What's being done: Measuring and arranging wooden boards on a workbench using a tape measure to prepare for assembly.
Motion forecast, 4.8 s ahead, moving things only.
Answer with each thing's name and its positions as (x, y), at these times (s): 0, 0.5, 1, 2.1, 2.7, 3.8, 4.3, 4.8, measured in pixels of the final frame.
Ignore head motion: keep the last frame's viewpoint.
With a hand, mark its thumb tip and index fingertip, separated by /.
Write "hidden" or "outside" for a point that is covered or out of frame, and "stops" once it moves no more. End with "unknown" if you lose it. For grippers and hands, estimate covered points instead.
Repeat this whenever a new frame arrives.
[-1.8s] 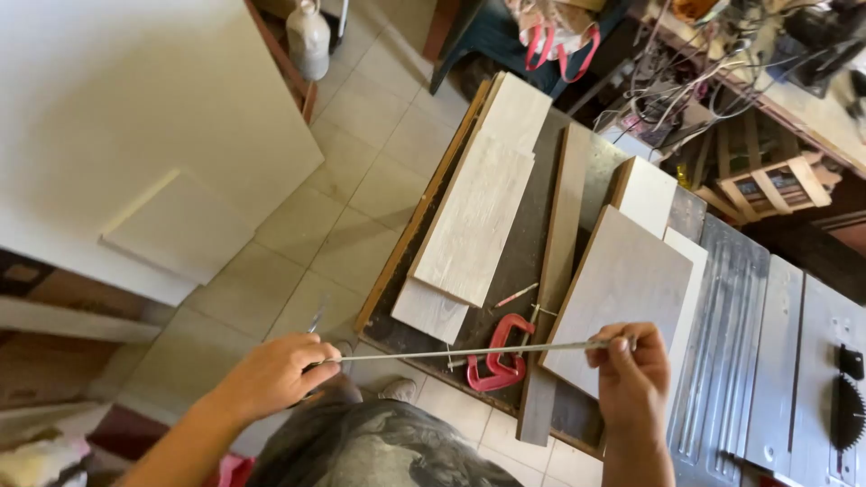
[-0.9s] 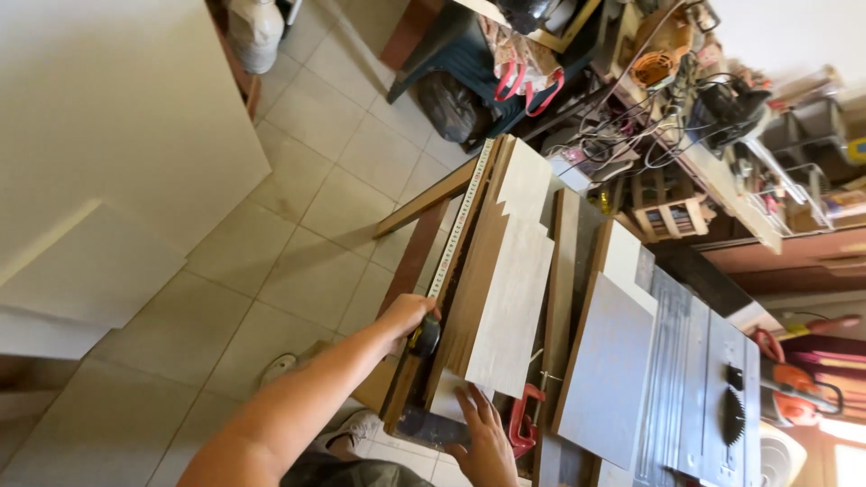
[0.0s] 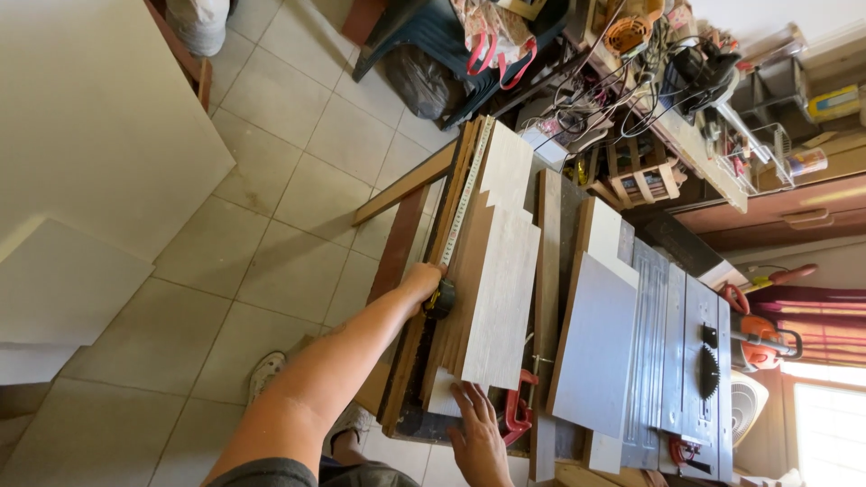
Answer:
yellow and black tape measure: (440, 299) (405, 447) outside (377, 457) (389, 460) (399, 450) (403, 356) (465, 391)
stack of short pale wood-grain boards: (497, 294) (497, 294) (497, 294) (497, 294) (497, 294) (497, 294) (496, 292) (512, 308)
left hand: (443, 266)/(441, 272) (424, 393)/(434, 412) (417, 427)/(426, 445) (404, 401)/(409, 420) (429, 435)/(428, 449) (450, 405)/(447, 401) (512, 330)/(454, 298) (513, 329)/(486, 318)
right hand: (453, 430)/(455, 387) (446, 438)/(449, 391) (440, 442)/(448, 390) (438, 415)/(436, 402) (447, 418)/(407, 402) (463, 389)/(439, 376) (509, 320)/(512, 305) (523, 370)/(516, 344)

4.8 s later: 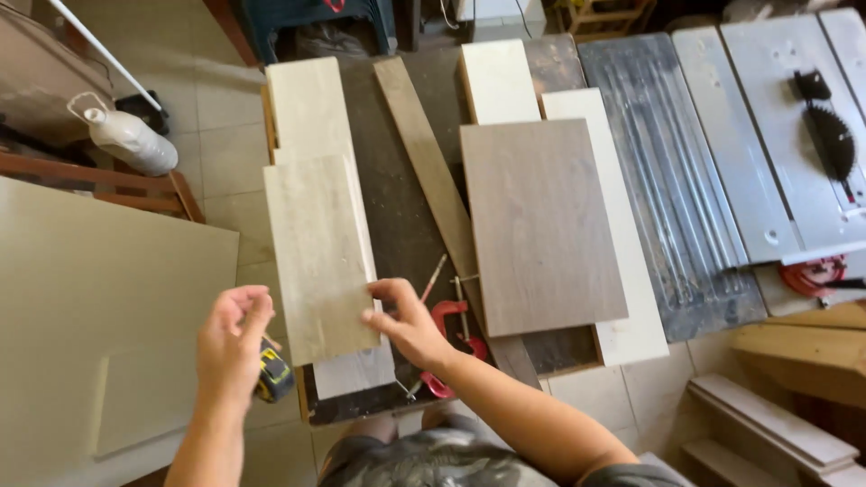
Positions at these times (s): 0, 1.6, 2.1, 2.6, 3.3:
yellow and black tape measure: (272, 375) (704, 261) hidden hidden hidden
stack of short pale wood-grain boards: (321, 257) (377, 251) hidden hidden hidden
wide grey-brown board: (541, 225) (559, 211) (680, 267) outside outside
left hand: (266, 294)/(263, 292) (556, 264)/(540, 258) unknown
right hand: (362, 315)/(371, 285) (632, 287)/(644, 269) (790, 375)/(737, 332) outside outside

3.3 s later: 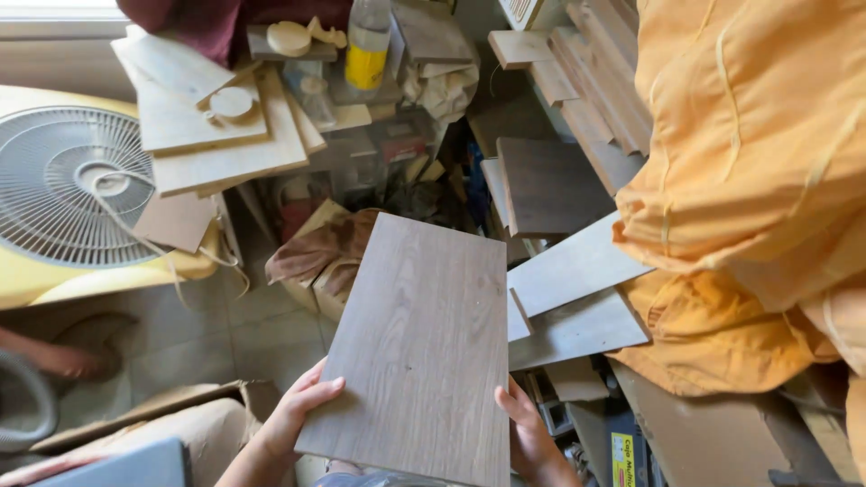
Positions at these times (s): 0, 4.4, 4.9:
left hand: (343, 385)/(362, 363) outside outside

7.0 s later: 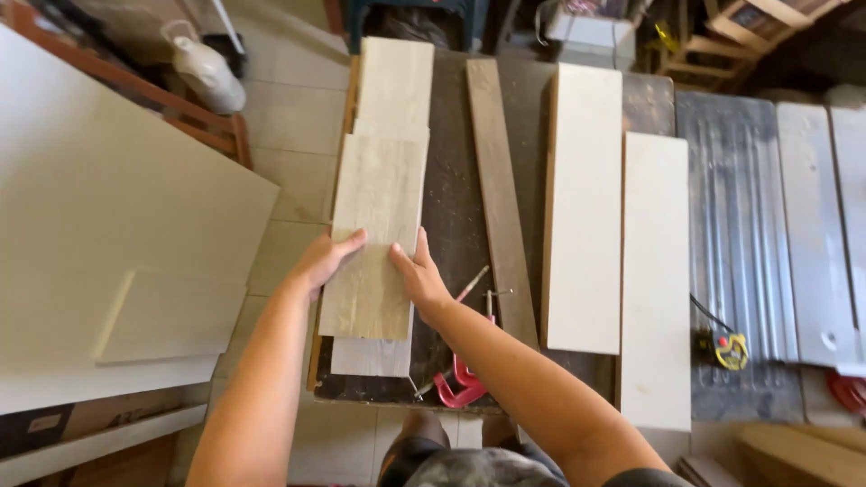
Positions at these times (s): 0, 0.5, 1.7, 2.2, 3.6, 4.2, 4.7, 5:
long narrow brown wood strip: (502, 216) (502, 216) (525, 219) (664, 236) (807, 257) stops
pair of red C-clamps: (463, 383) (463, 383) (482, 350) (477, 359) (475, 353) (504, 364) (769, 360) (798, 361)
red pencil: (471, 284) (471, 284) (471, 284) (471, 284) (471, 284) (471, 284) (489, 277) (503, 281)
left hand: (377, 227)/(356, 235) (323, 267)/(310, 258) (498, 398)/(482, 339) (496, 378)/(463, 352) (489, 361)/(462, 362) (502, 373)/(492, 369) (500, 305)/(478, 280) (502, 290)/(489, 289)
right hand: (385, 239)/(415, 220) (504, 370)/(529, 350) (551, 411)/(577, 383) (694, 432)/(705, 396) (633, 397)/(625, 381) (509, 372)/(519, 370) (754, 357)/(763, 353) (788, 361)/(798, 361)

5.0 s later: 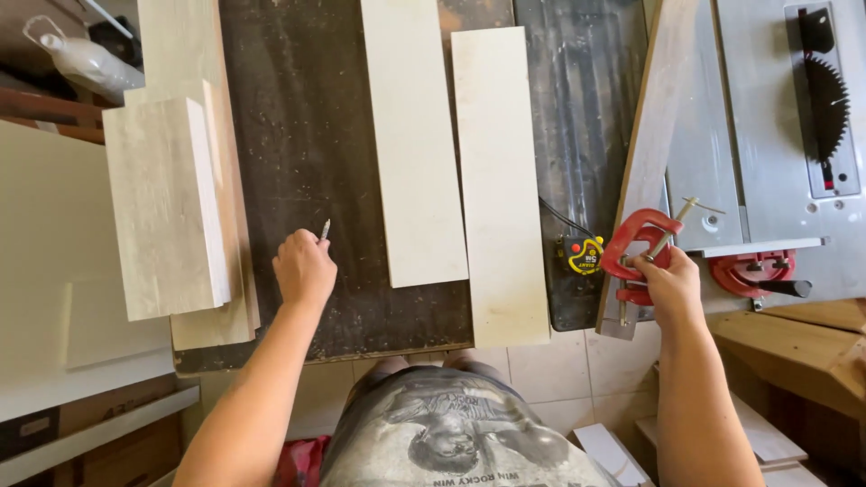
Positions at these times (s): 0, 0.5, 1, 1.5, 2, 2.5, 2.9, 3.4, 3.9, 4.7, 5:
pair of red C-clamps: (641, 254) (615, 241) (625, 240) stops
red pencil: (323, 235) (502, 272) (481, 302) (481, 302) (481, 302) (481, 302) (490, 294) (535, 260) (500, 267) (491, 253) (494, 247)
thick stack of white boards: (414, 138) (414, 138) (407, 138) (402, 127) (323, 169) (274, 187) stops
white board: (501, 187) (501, 187) (501, 187) (501, 187) (501, 187) (501, 187) (501, 187) (501, 187) (470, 191) (440, 190) (439, 192)
left hand: (332, 244)/(317, 246) (502, 293)/(496, 284) (409, 291)/(373, 263) (391, 292)/(374, 264) (328, 329)/(309, 304) (292, 365)/(263, 345) (333, 367)/(330, 364) (454, 349)/(448, 321) (456, 346)/(432, 309) (420, 341)/(408, 315) (417, 346)/(408, 317)
right hand: (630, 257)/(641, 255) (622, 246)/(639, 240) (468, 237)/(479, 207) (421, 227)/(447, 197) (351, 276)/(362, 233) (319, 301)/(315, 258) (475, 295)/(503, 297) (534, 275)/(538, 277) (496, 281)/(498, 283) (489, 271)/(490, 273) (496, 263)/(501, 263)

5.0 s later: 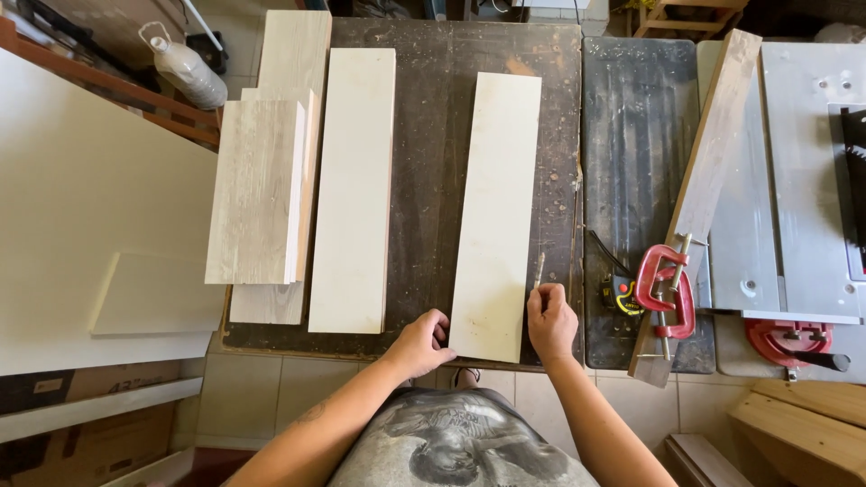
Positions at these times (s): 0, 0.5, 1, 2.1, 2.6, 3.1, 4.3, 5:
red pencil: (537, 276) (526, 276) (556, 278) stops
white board: (495, 216) (496, 216) (495, 216) (495, 216) (496, 217) (496, 217) (534, 207) (553, 199)
left hand: (453, 356)/(446, 328) (452, 354)/(446, 328) (453, 352)/(446, 330) (448, 352)/(450, 309) (448, 351)/(450, 310) (447, 353)/(452, 310) (554, 322)/(530, 281) (401, 277)/(364, 246)
right hand: (536, 292)/(541, 293) (528, 293)/(534, 294) (560, 292)/(567, 296) (442, 339)/(494, 282) (444, 338)/(486, 296) (447, 331)/(486, 302) (514, 337)/(536, 308) (534, 338)/(563, 302)

